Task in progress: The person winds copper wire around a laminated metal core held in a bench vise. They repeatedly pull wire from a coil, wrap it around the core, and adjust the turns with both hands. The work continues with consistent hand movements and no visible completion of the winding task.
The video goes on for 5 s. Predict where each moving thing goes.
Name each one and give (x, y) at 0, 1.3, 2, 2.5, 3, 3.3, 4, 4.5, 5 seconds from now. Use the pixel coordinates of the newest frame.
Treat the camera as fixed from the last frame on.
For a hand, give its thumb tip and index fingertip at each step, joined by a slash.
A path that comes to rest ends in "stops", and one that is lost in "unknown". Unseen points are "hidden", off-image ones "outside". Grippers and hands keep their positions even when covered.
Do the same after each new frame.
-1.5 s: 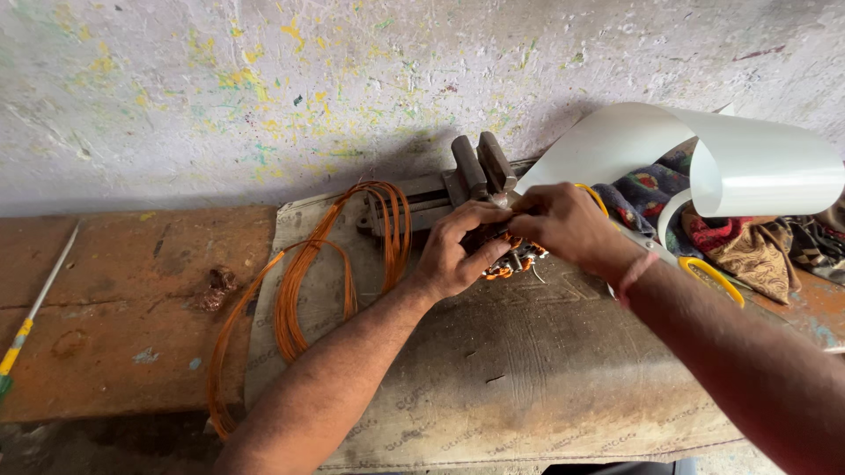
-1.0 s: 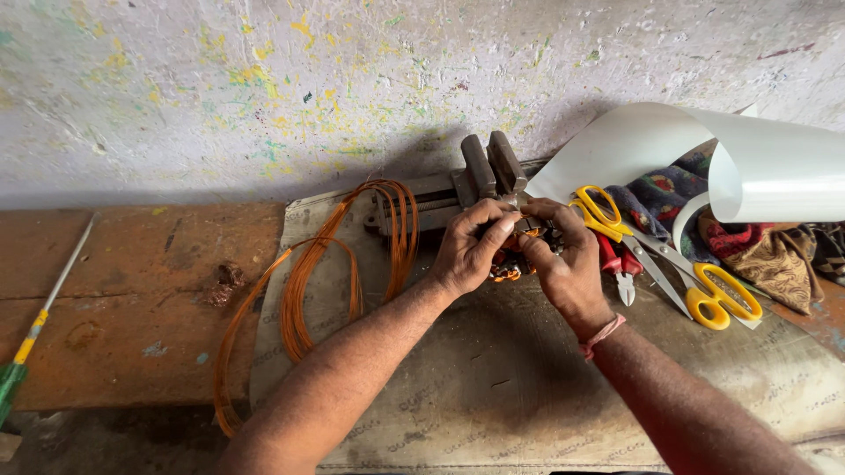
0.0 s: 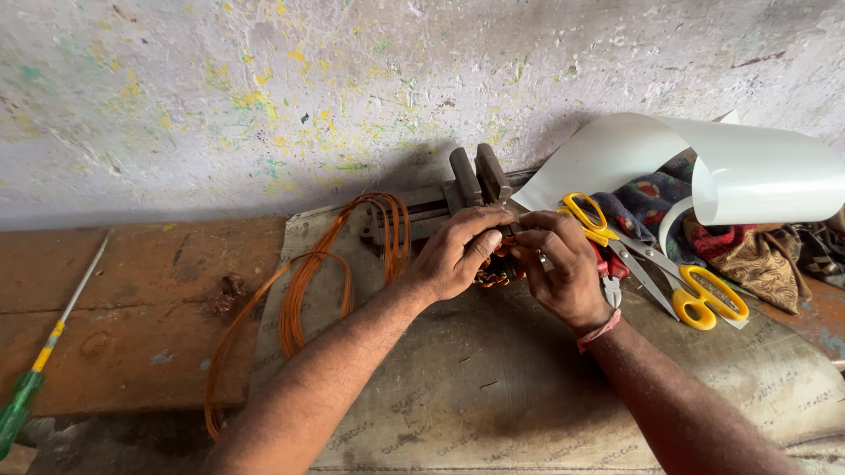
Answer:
round laminated stator core with copper windings: (504, 261) (521, 249) (523, 245) (513, 247) stops
left hand: (498, 235)/(510, 217) (516, 268)/(509, 236) (525, 251)/(516, 232) (515, 242)/(509, 237) (512, 243)/(510, 236) (510, 253)/(511, 240) (521, 257)/(516, 234) (513, 246)/(511, 242) (512, 244)/(514, 238)
right hand: (518, 249)/(521, 235) (546, 225)/(526, 219) (542, 226)/(518, 221) (533, 226)/(515, 237) (537, 227)/(514, 237) (541, 227)/(515, 235) (537, 227)/(517, 240) (541, 229)/(514, 232) (535, 229)/(514, 240)

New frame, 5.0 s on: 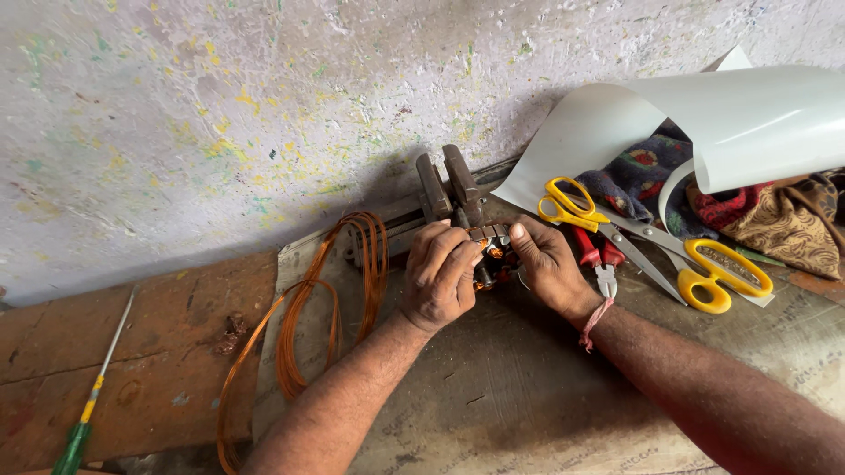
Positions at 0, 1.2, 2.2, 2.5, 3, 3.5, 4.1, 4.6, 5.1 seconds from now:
round laminated stator core with copper windings: (488, 255) (475, 266) (473, 270) (474, 269) (470, 262) (467, 271) (469, 277) (467, 264) (481, 259)
left hand: (476, 252)/(476, 246) (450, 247)/(456, 234) (452, 258)/(445, 238) (455, 258)/(446, 236) (462, 272)/(463, 228) (443, 245)/(467, 230) (458, 243)/(468, 228) (405, 251)/(396, 199) (459, 234)/(445, 183)
right hand: (512, 228)/(499, 241) (473, 260)/(479, 223) (477, 266)/(461, 243) (468, 259)/(468, 240) (475, 270)/(476, 230) (480, 265)/(465, 251) (469, 258)/(458, 242) (495, 163)/(470, 168) (519, 183)/(471, 184)

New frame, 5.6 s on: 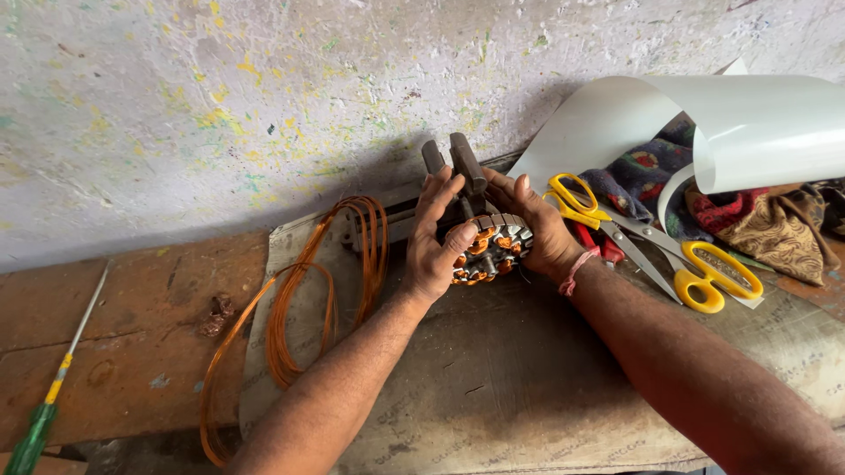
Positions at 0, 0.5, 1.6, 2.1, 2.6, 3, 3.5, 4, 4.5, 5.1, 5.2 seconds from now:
round laminated stator core with copper windings: (488, 249) (486, 251) (483, 251) (485, 250) (483, 251) (482, 251) (482, 258) (469, 254) (473, 255) stops
thin loop of copper wire strands: (219, 347) (219, 347) (219, 347) (219, 347) (219, 347) (219, 347) (219, 347) (219, 347) (311, 378) (187, 372) (155, 365)
left hand: (471, 227)/(460, 180) (460, 232)/(456, 183) (453, 224)/(455, 187) (471, 246)/(459, 219) (462, 242)/(464, 228) (467, 245)/(460, 235) (449, 247)/(445, 221) (405, 189)/(404, 185) (277, 284)/(273, 265) (234, 264)/(241, 256) (222, 252)/(233, 246)
right hand: (527, 172)/(470, 170) (506, 174)/(475, 169) (513, 168)/(472, 175) (537, 163)/(481, 176) (529, 169)/(484, 178) (526, 169)/(479, 179) (530, 169)/(482, 181) (515, 174)/(478, 189) stops

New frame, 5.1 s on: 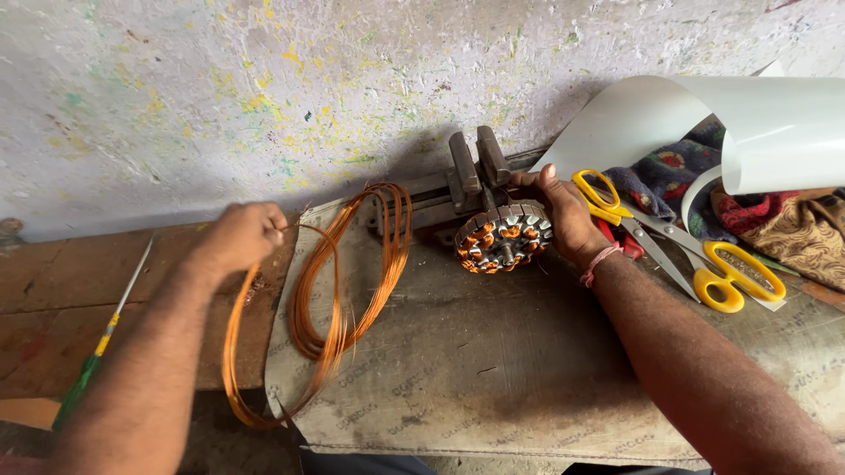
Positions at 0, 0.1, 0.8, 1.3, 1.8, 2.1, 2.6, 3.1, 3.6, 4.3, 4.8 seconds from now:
round laminated stator core with copper windings: (503, 237) (504, 238) (529, 240) stops
thin loop of copper wire strands: (232, 330) (207, 318) (473, 328) (477, 320) (484, 320) (483, 321) (487, 320) (465, 318) (475, 313) (484, 320) (487, 314)
left hand: (278, 237)/(284, 231) (269, 224)/(278, 220) (501, 141)/(510, 140) (523, 158)/(527, 157) (541, 163)/(561, 139) (532, 163)/(546, 153) (533, 170)/(546, 173) (550, 169)/(547, 168) (525, 161)/(520, 155) (563, 172)/(559, 165) (495, 138)/(498, 127)
right hand: (550, 164)/(509, 180) (549, 164)/(507, 180) (609, 148)/(553, 151) (578, 168)/(564, 164) (584, 156)/(567, 166) (586, 157)/(566, 166) (582, 160)/(565, 173) (569, 171)/(562, 171) (574, 168)/(571, 177) (575, 170)/(568, 176) (582, 163)/(577, 173)

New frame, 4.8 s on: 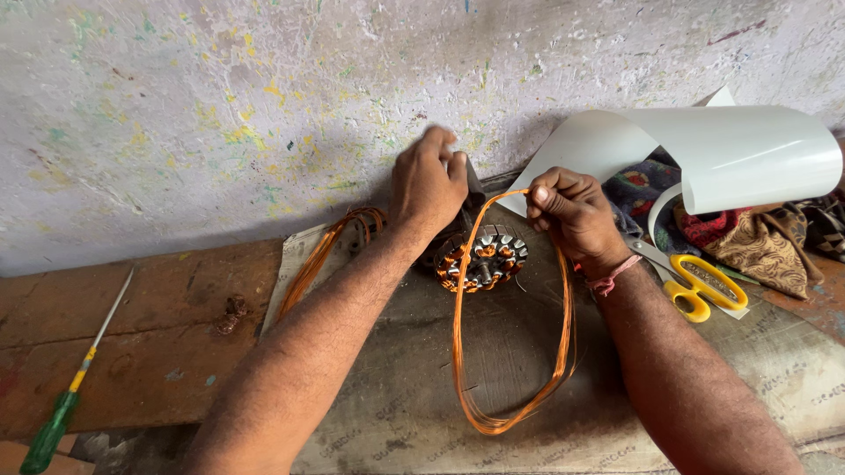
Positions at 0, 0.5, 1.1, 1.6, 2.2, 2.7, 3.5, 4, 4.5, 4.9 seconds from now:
thin loop of copper wire strands: (457, 336) (456, 338) (455, 335) (455, 342) (453, 344) (451, 344) (476, 347) (476, 349) (496, 350) (451, 348)
left hand: (460, 166)/(463, 156) (513, 206)/(517, 178) (504, 183)/(501, 190) (513, 198)/(530, 154) (513, 201)/(523, 183) (529, 203)/(531, 193) (527, 200)/(521, 200) (536, 206)/(528, 216) (523, 187)/(512, 192) (501, 182)/(494, 214)
right hand: (541, 188)/(537, 198) (537, 192)/(532, 198) (537, 194)/(533, 202) (539, 189)/(532, 196) (538, 193)/(533, 201) (537, 194)/(530, 200) (534, 202)/(531, 185) (549, 193)/(549, 194) (543, 199)/(532, 188) (515, 196)/(509, 189)

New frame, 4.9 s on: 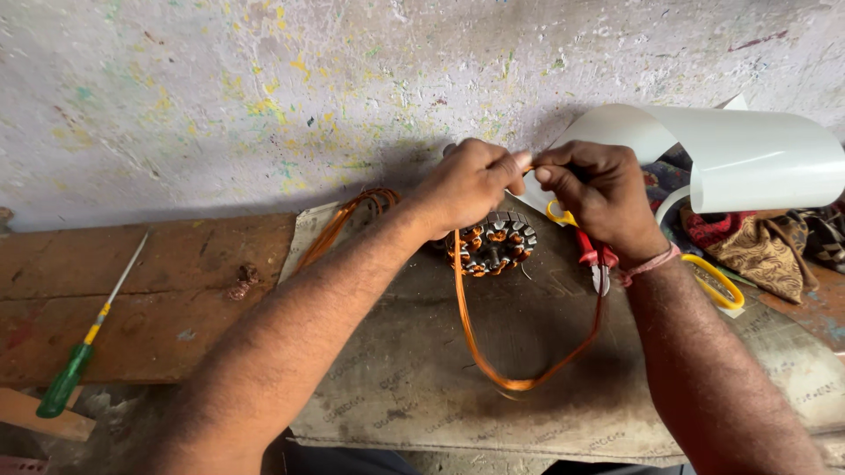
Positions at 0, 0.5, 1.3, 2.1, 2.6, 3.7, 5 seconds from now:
thin loop of copper wire strands: (465, 317) (559, 162) (619, 311) (554, 319) (548, 324) (573, 331) (554, 329)
left hand: (525, 160)/(515, 192) (403, 112)/(413, 139) (507, 164)/(504, 189) (510, 198)/(504, 205) (513, 212)/(510, 211) (513, 213)/(510, 213) (486, 233)/(482, 196)
right hand: (539, 174)/(533, 167) (705, 231)/(690, 232) (697, 418)/(676, 417) (603, 445)/(595, 445) (560, 464)/(570, 439) (646, 458)/(628, 442) (613, 463)/(615, 469)

